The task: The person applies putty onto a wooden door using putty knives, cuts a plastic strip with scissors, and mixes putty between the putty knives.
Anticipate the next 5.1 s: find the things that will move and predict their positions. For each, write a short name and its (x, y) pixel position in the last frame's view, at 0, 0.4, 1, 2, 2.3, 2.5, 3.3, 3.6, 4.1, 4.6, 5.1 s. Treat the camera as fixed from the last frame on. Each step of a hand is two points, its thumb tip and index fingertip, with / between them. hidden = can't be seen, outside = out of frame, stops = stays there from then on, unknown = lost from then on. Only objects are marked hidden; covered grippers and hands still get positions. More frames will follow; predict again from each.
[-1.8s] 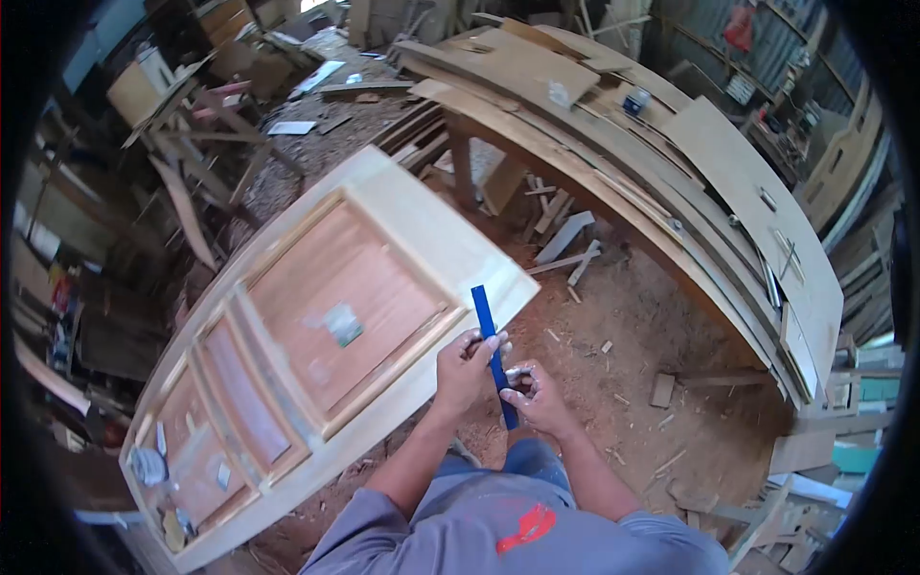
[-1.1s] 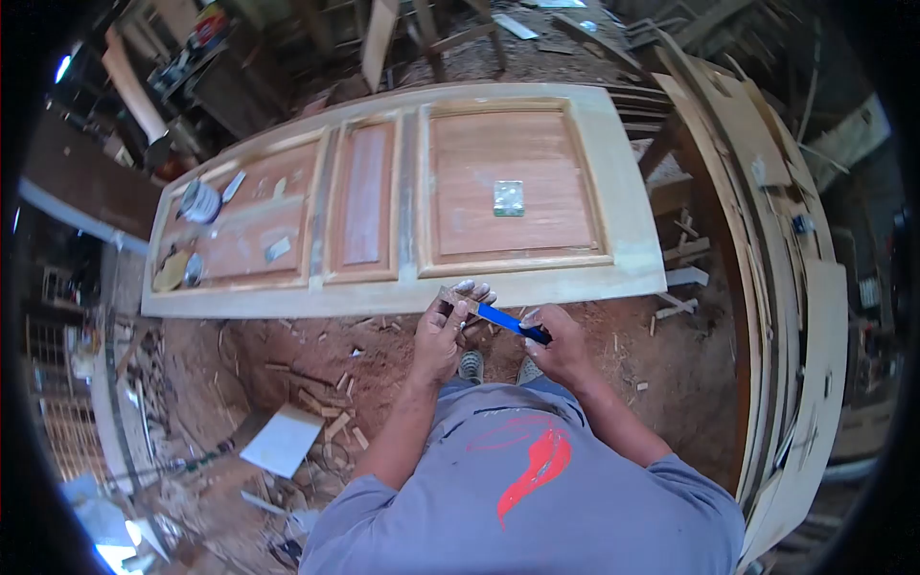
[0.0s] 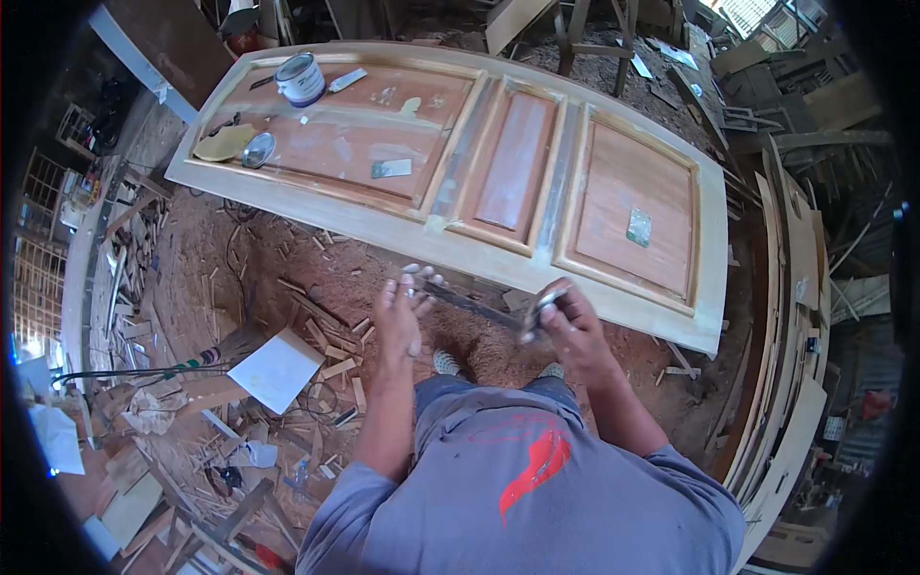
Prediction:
blue plastic strip: (540, 308) (417, 320) (367, 302) (229, 183) (186, 175) (155, 175) (113, 168) (130, 150) (131, 99) (134, 88) (155, 52)
dark brown thin strip: (469, 305) (376, 305) (330, 294) (200, 200) (177, 180) (149, 182) (106, 171) (96, 163) hidden hidden hidden
left hand: (406, 276)/(414, 269) (352, 281)/(349, 273) (289, 304)/(301, 299) (180, 194)/(192, 193) (160, 174)/(167, 172) (124, 203)/(128, 200) (96, 168)/(101, 166) (88, 157)/(92, 157) (128, 101)/(132, 100) (133, 92)/(137, 90) (153, 60)/(156, 58)
right hand: (546, 310)/(544, 303) (410, 342)/(418, 326) (358, 316)/(378, 315) (218, 195)/(231, 194) (179, 185)/(188, 184) (148, 185)/(156, 185) (109, 175)/(114, 175) (126, 156)/(129, 156) (131, 96)/(134, 96) (133, 83)/(134, 83) (151, 52)/(154, 49)

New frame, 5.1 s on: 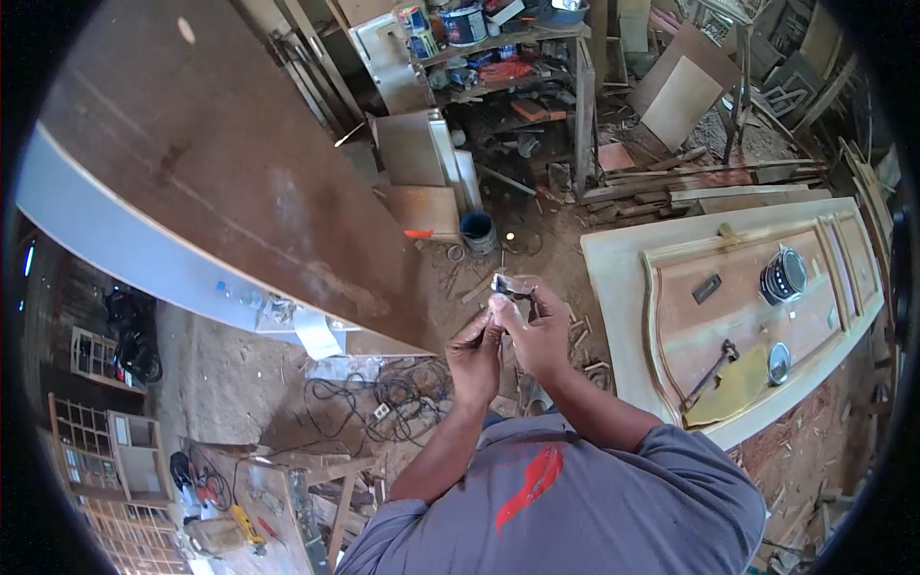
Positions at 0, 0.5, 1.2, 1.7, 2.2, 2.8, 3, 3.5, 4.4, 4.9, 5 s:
blue plastic strip: (502, 295) (551, 182) (551, 80) (601, 68) (571, 44) (493, 11) (476, 11) (472, 11) (444, 4) outside outside
left hand: (494, 321)/(499, 310) (546, 195)/(546, 188) (545, 87)/(549, 98) (572, 90)/(572, 94) (568, 46)/(571, 54) (494, 23)/(498, 26) (478, 12)/(482, 16) (472, 14)/(478, 20) (444, 3)/(449, 4) outside outside
right hand: (499, 298)/(501, 285) (555, 174)/(557, 164) (561, 66)/(563, 73) (634, 45)/(633, 52) (578, 39)/(583, 39) outside (475, 7)/(474, 4) (476, 2)/(474, 2) outside outside outside

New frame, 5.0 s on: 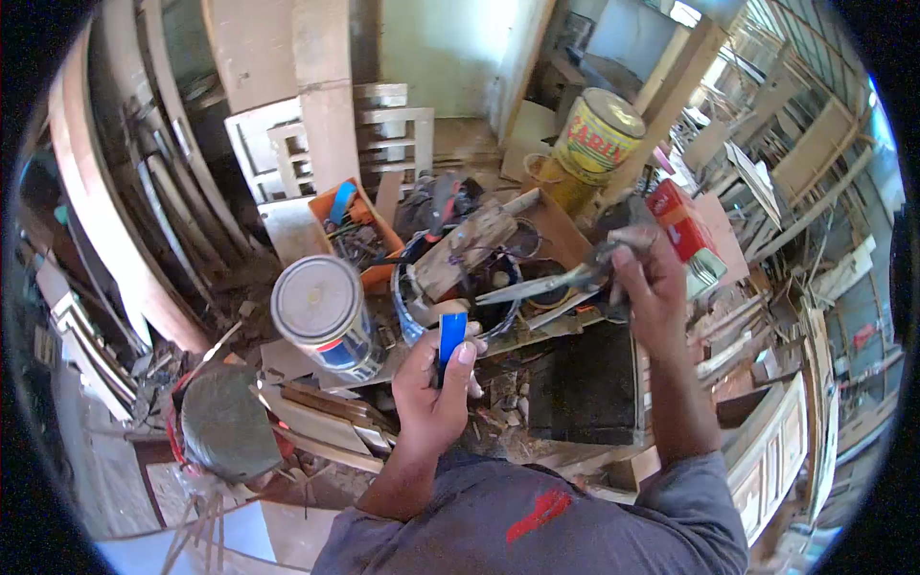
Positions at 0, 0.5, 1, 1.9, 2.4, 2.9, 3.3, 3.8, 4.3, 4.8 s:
blue plastic strip: (451, 339) (623, 417) outside outside outside hidden outside outside outside outside
black-handled scissors: (578, 276) (655, 417) outside outside outside hidden outside outside stops
left hand: (468, 347)/(464, 326) (660, 408)/(657, 397) outside outside outside unknown
right hand: (619, 254)/(613, 240) (652, 443)/(674, 425) outside outside outside unknown

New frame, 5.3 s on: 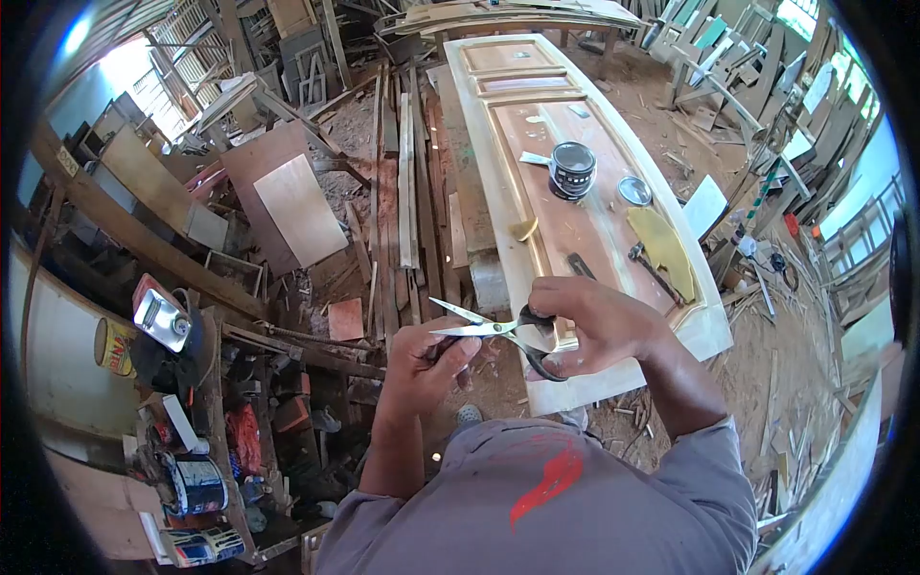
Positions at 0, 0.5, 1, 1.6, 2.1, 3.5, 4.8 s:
blue plastic strip: (463, 335) (465, 338) (496, 343) (503, 352) (493, 353) (671, 382) (658, 369)
black-handled scissors: (506, 328) (524, 308) (539, 342) (545, 349) (541, 349) (701, 352) (680, 364)
left hand: (471, 341)/(481, 334) (467, 346)/(481, 336) (500, 352)/(511, 342) (504, 359)/(517, 353) (502, 356)/(512, 346) (686, 346)/(677, 330) (668, 371)/(665, 368)
right hand: (542, 369)/(550, 327) (556, 358)/(557, 314) (574, 385)/(581, 337) (582, 380)/(598, 353) (574, 388)/(587, 356) (704, 393)/(714, 369) (706, 395)/(709, 368)

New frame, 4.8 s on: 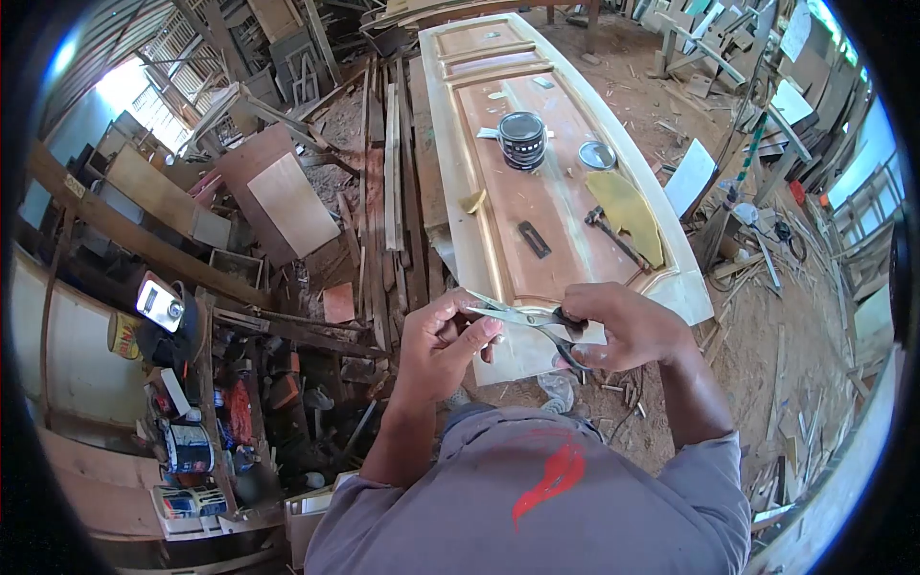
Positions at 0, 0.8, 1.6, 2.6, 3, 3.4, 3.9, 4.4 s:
blue plastic strip: (482, 319) (382, 298) (382, 286) (424, 265) (398, 288) (417, 275) (437, 286) (447, 295)
black-handled scissors: (535, 319) (432, 294) (416, 283) (547, 253) (543, 253) (552, 247) (508, 238) (461, 240)
left hand: (494, 322)/(495, 319) (385, 304)/(387, 302) (382, 293)/(381, 291) (321, 254)/(322, 253) (448, 298)/(436, 271) (433, 281)/(436, 248) (462, 300)/(468, 294) (458, 311)/(459, 297)
right hand: (575, 360)/(583, 327) (454, 333)/(462, 293) (453, 312)/(463, 290) (533, 276)/(538, 247) (530, 281)/(533, 254) (537, 276)/(547, 248) (507, 282)/(520, 240) (462, 286)/(473, 242)

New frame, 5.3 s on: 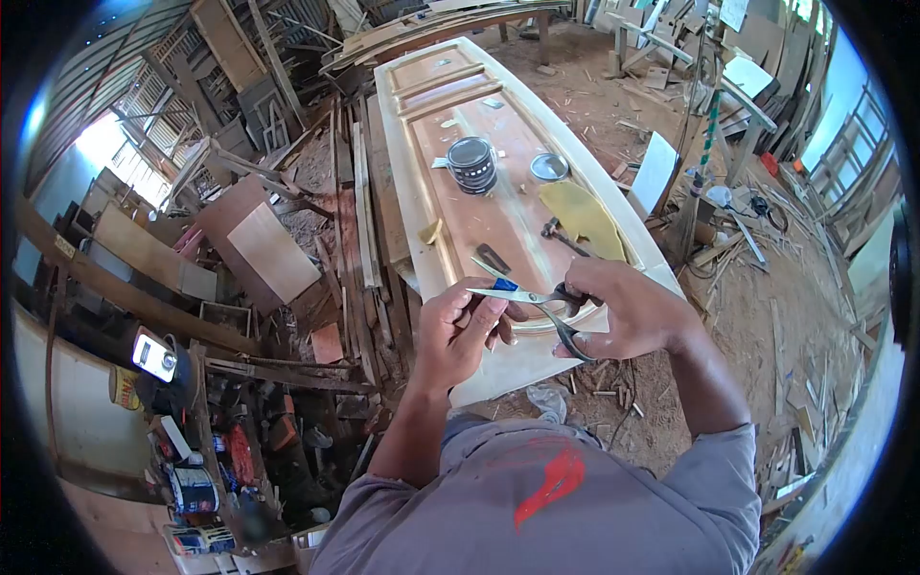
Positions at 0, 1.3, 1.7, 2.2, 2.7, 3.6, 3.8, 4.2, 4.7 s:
blue plastic strip: (499, 290) (435, 257) (429, 263) (438, 271) (431, 268) (424, 266) (424, 258) (446, 286) (510, 277)
black-handled scissors: (538, 298) (484, 257) (500, 255) (485, 283) (482, 282) (518, 252) (535, 267) (566, 329) (600, 322)
left hand: (498, 299)/(505, 293) (433, 256)/(449, 263) (426, 263)/(443, 267) (439, 274)/(449, 282) (435, 271)/(443, 283) (421, 263)/(436, 266) (424, 253)/(437, 264) (425, 224)/(476, 240) (490, 218)/(513, 226)
right hand: (570, 351)/(577, 301) (524, 288)/(539, 265) (522, 303)/(534, 261) (516, 330)/(527, 286) (521, 319)/(534, 286) (519, 300)/(544, 265) (532, 313)/(555, 288) (551, 351)/(576, 359) (595, 337)/(611, 342)

